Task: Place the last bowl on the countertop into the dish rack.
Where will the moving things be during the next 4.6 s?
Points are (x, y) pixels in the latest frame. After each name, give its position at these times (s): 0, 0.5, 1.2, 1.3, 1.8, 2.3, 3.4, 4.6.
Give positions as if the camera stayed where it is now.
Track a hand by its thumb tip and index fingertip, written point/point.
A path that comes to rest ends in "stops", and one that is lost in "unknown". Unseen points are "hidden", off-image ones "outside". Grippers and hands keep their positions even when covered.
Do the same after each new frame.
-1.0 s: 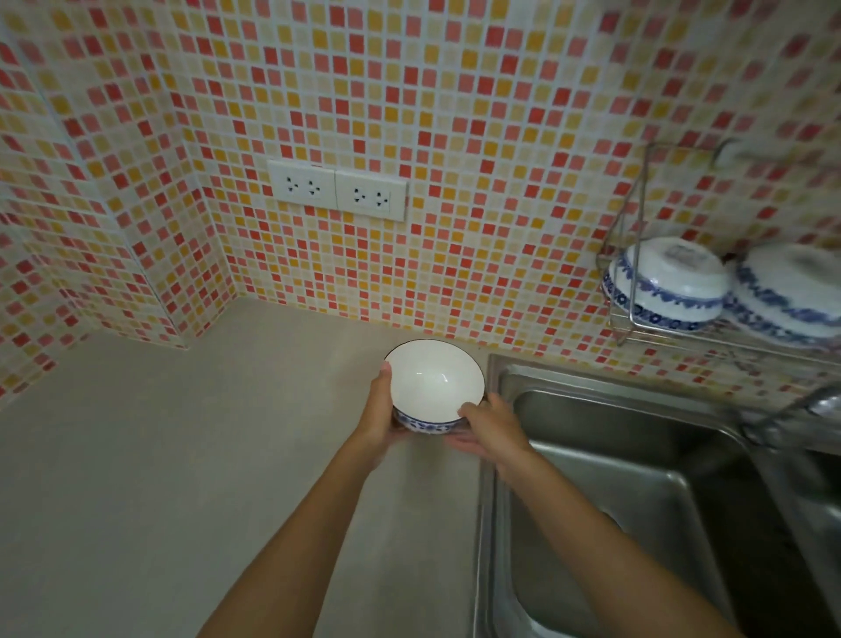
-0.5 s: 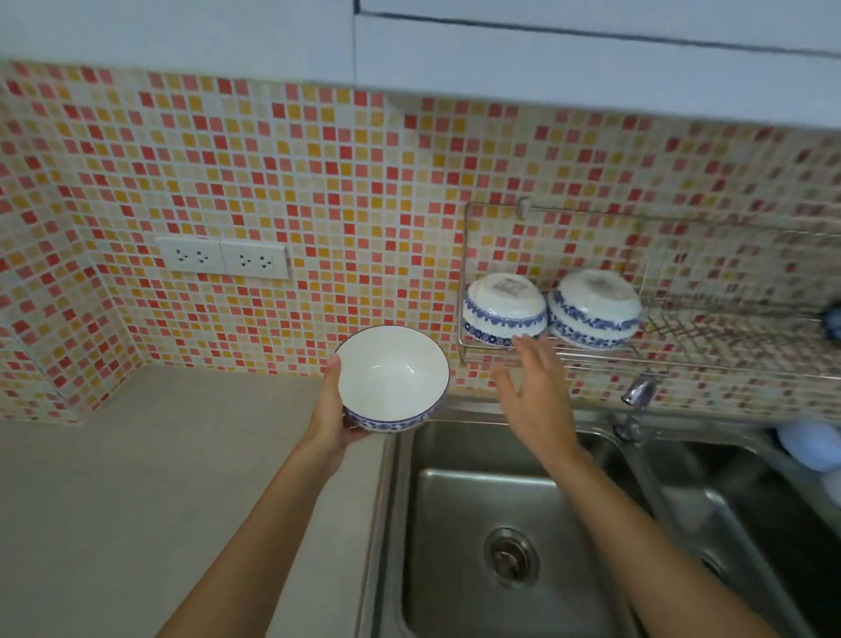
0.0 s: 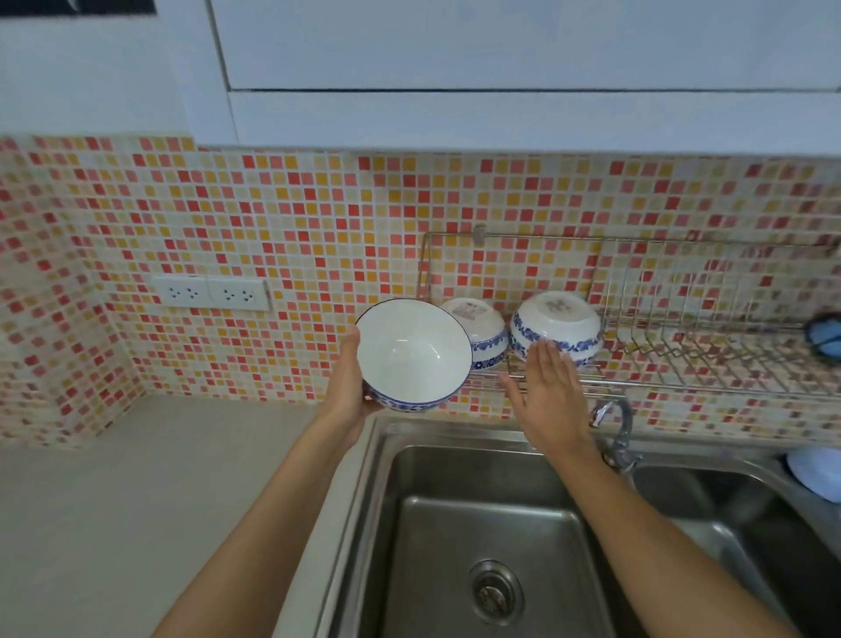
white bowl with blue floral band: (413, 354) (466, 270) (474, 247) (475, 255) (477, 289) (480, 315) stops
left hand: (354, 327)/(375, 329) (439, 231)/(428, 216) (489, 254)/(472, 220) (487, 268)/(473, 232) (493, 309)/(486, 276) (501, 334)/(495, 300) (499, 355)/(495, 298) (486, 331)/(442, 295)
right hand: (503, 372)/(537, 347) (508, 374)/(532, 355) (506, 376)/(526, 353) (506, 376)/(527, 353) (506, 376)/(529, 349) (505, 376)/(531, 349) (503, 377)/(528, 351) (550, 343)/(582, 311)

